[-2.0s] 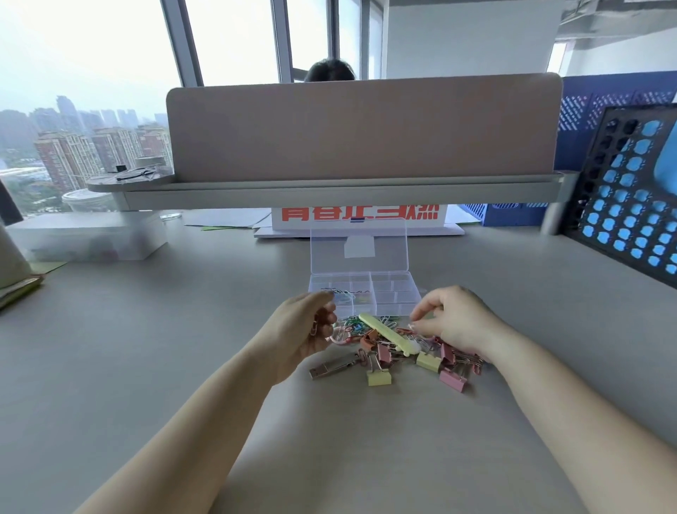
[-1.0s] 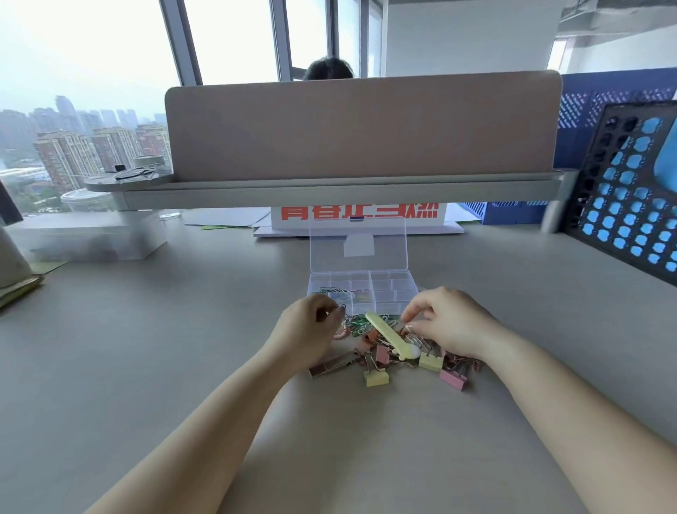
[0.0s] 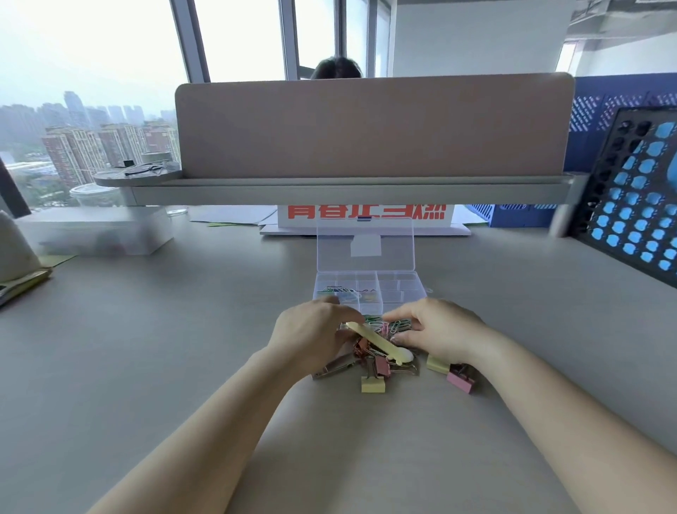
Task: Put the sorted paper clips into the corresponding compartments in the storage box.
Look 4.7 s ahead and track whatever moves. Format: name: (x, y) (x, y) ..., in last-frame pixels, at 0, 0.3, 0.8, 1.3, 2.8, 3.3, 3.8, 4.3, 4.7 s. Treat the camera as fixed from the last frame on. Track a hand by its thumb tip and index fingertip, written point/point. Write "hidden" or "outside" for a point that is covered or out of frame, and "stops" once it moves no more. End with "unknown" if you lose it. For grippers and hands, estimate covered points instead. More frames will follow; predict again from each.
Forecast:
long pale yellow strap: (379, 341) (375, 341) (375, 341) (383, 351) (375, 356) stops
small bunch of colored paper clips: hidden hidden hidden hidden hidden (347, 295) (337, 303) (328, 310) (320, 315)
left hand: (359, 321)/(369, 309) (356, 328)/(366, 320) (358, 315)/(359, 314) (377, 333)/(367, 320) (367, 316)/(369, 317) (348, 284)/(357, 303) (339, 303)/(345, 313) (339, 294)/(348, 304) (334, 293)/(351, 290)
right hand: (388, 337)/(378, 317) (398, 331)/(391, 326) (410, 336)/(401, 316) (405, 335)/(395, 319) (381, 331)/(394, 324) (390, 290)/(396, 300) (421, 279)/(417, 291) (408, 327)/(409, 324) (401, 310)/(403, 316)

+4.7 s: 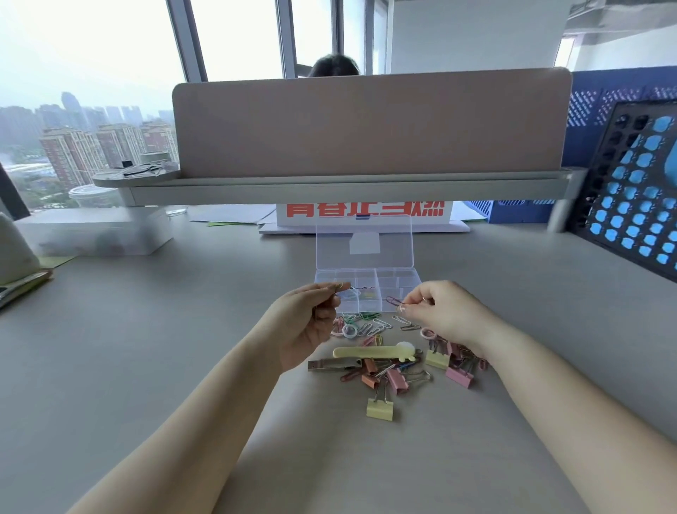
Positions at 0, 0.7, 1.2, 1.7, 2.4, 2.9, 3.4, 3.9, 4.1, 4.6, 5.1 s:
small bunch of colored paper clips: (319, 313) hidden hidden hidden (329, 300) hidden hidden hidden (313, 299) hidden hidden
left hand: (333, 291)/(350, 288) (372, 325)/(367, 313) (368, 319)/(365, 315) (363, 304)/(358, 313) (333, 298)/(345, 292) (352, 290)/(348, 306) (372, 318)/(373, 316) (335, 296)/(333, 298) (321, 293)/(318, 292) (349, 307)/(339, 312) (334, 310)/(340, 313)
right hand: (400, 306)/(402, 312) (402, 317)/(405, 318) (402, 330)/(399, 321) (399, 308)/(402, 319) (400, 315)/(408, 314) (403, 323)/(418, 340) (414, 286)/(424, 291) (390, 293)/(407, 297) (370, 321)/(383, 319) (378, 325)/(385, 337) (385, 327)/(391, 340)

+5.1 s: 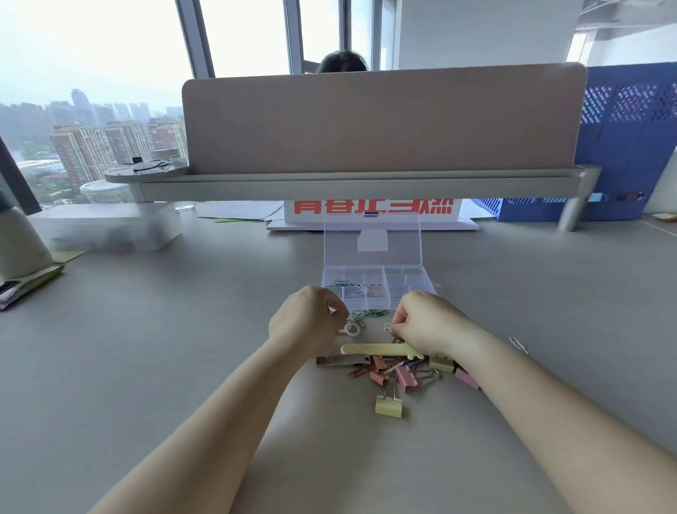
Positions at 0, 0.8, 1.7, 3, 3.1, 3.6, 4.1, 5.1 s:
pink tape ring: hidden hidden (343, 326) (340, 326) (340, 325) (339, 307) (341, 320) (341, 320)
left hand: (343, 307)/(348, 310) (340, 299)/(338, 311) (317, 281)/(319, 287) (345, 315)/(340, 317) (348, 317)/(341, 315) (345, 298)/(344, 303) (352, 316)/(342, 317) (326, 288)/(334, 284)
right hand: (393, 325)/(399, 337) (392, 313)/(406, 329) (409, 281)/(398, 273) (367, 317)/(364, 309) (368, 318)/(362, 312) (372, 303)/(374, 308) (421, 273)/(419, 281) (393, 307)/(394, 308)

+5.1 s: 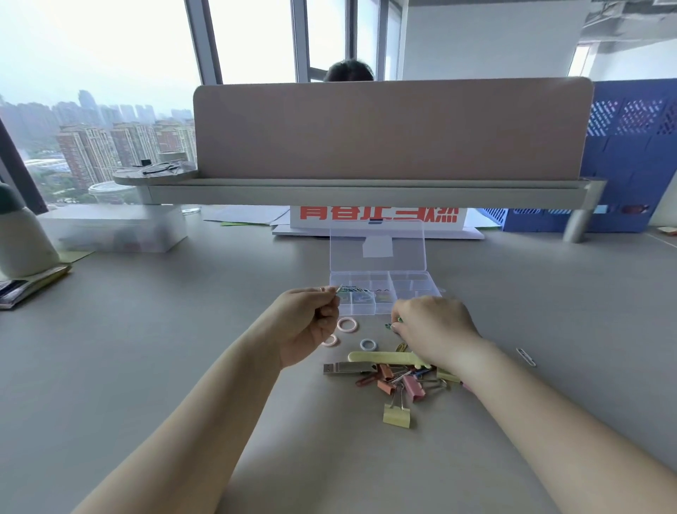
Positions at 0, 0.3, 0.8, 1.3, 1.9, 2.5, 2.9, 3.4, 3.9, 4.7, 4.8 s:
bunch of mostly green paper clips: hidden hidden (441, 301) hidden hidden hidden hidden hidden hidden (406, 263) (405, 265)
small bunch of colored paper clips: (323, 304) (321, 298) hidden hidden hidden hidden hidden hidden hidden (351, 268) (352, 270)
left hand: (334, 295)/(342, 291) (327, 292)/(348, 287) (351, 296)/(356, 300) (350, 300)/(359, 298) (347, 301)/(354, 303) (353, 307)/(360, 308) (350, 310)/(354, 305) (344, 299)/(328, 285) (353, 299)/(335, 293) (346, 244)/(361, 247) (346, 243)/(364, 248)
right hand: (400, 315)/(401, 317) (399, 293)/(401, 308) (429, 288)/(424, 283) (446, 260)/(456, 280) (490, 277)/(486, 278) (476, 296)/(478, 303) (467, 304)/(477, 309) (479, 308)/(514, 315) (476, 296)/(500, 305) (397, 249)/(399, 254) (399, 253)/(401, 254)

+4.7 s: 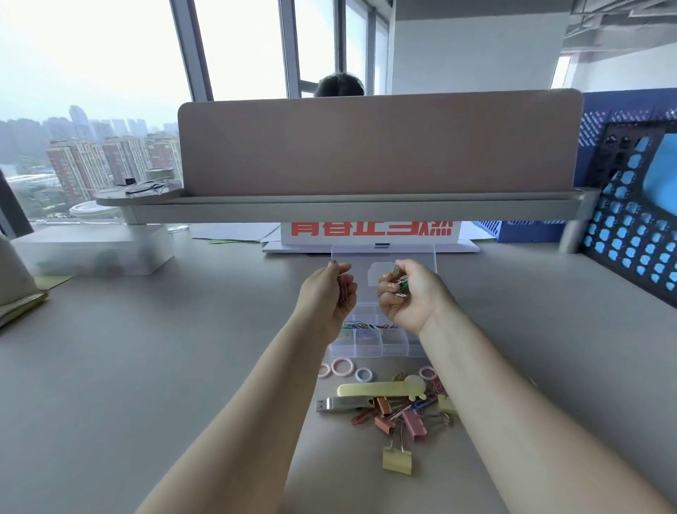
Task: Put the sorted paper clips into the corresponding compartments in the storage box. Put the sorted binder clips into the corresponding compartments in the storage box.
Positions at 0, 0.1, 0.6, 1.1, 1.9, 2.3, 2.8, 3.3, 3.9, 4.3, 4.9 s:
long pale yellow strap: (381, 389) (381, 389) (381, 389) (381, 389) (381, 389) (381, 389) (381, 389) (381, 389) (395, 387) (383, 370) (320, 377)
yellow binder clip: (446, 405) (446, 405) (446, 405) (446, 405) (446, 405) (446, 405) (446, 405) (446, 405) (446, 405) (448, 393) (453, 382)
bunch of mostly green paper clips: (401, 283) (400, 284) (393, 295) (389, 309) (373, 323) (383, 325) (375, 324) (370, 324) (383, 330) stops
small bunch of colored paper clips: (344, 291) (345, 293) (357, 323) (357, 323) (357, 323) hidden hidden hidden hidden hidden hidden
left hand: (338, 265)/(354, 268) (338, 264)/(357, 268) (332, 253)/(367, 274) (318, 251)/(360, 274) (347, 274)/(352, 274) (378, 319)/(377, 307) (358, 310)/(371, 305) (348, 312)/(357, 310) (388, 397)/(388, 373) (373, 373)/(364, 365) (383, 361)/(383, 350)
right hand: (391, 268)/(394, 274) (393, 273)/(395, 274) (392, 255)/(390, 274) (403, 244)/(375, 270) (416, 237)/(364, 277) (387, 333)/(391, 321) (387, 313)/(379, 316) (389, 316)/(381, 320) (437, 385)/(440, 368) (442, 396)/(437, 381) (464, 359)/(464, 359)

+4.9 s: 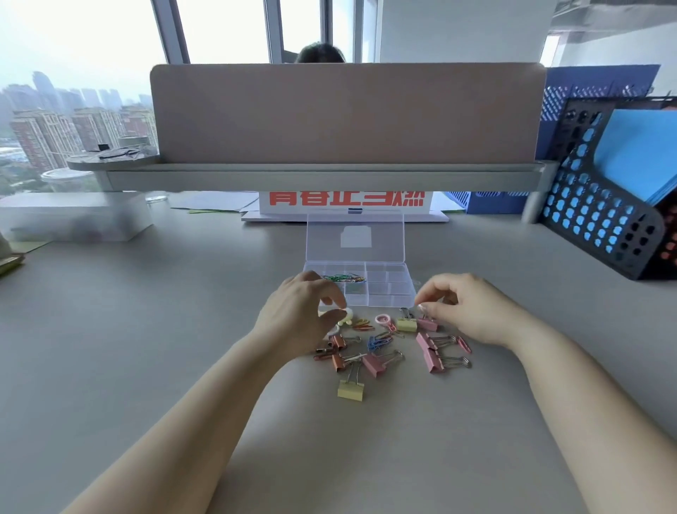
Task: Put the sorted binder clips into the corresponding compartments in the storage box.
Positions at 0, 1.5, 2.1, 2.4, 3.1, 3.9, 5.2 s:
white paper clip: hidden (465, 323) (475, 358) (475, 359) (467, 350) (461, 347) (449, 297)
left hand: (346, 309)/(347, 299) (359, 298)/(372, 293) (387, 327)/(374, 326) (380, 329)/(378, 329) (356, 299)/(362, 303) (359, 346)/(352, 344) (353, 288)/(359, 288)
right hand: (418, 306)/(418, 306) (462, 321)/(470, 326) (454, 336)/(468, 333) (473, 372)/(472, 343) (453, 341)/(460, 336) (458, 349)/(462, 345) (426, 278)/(431, 288)

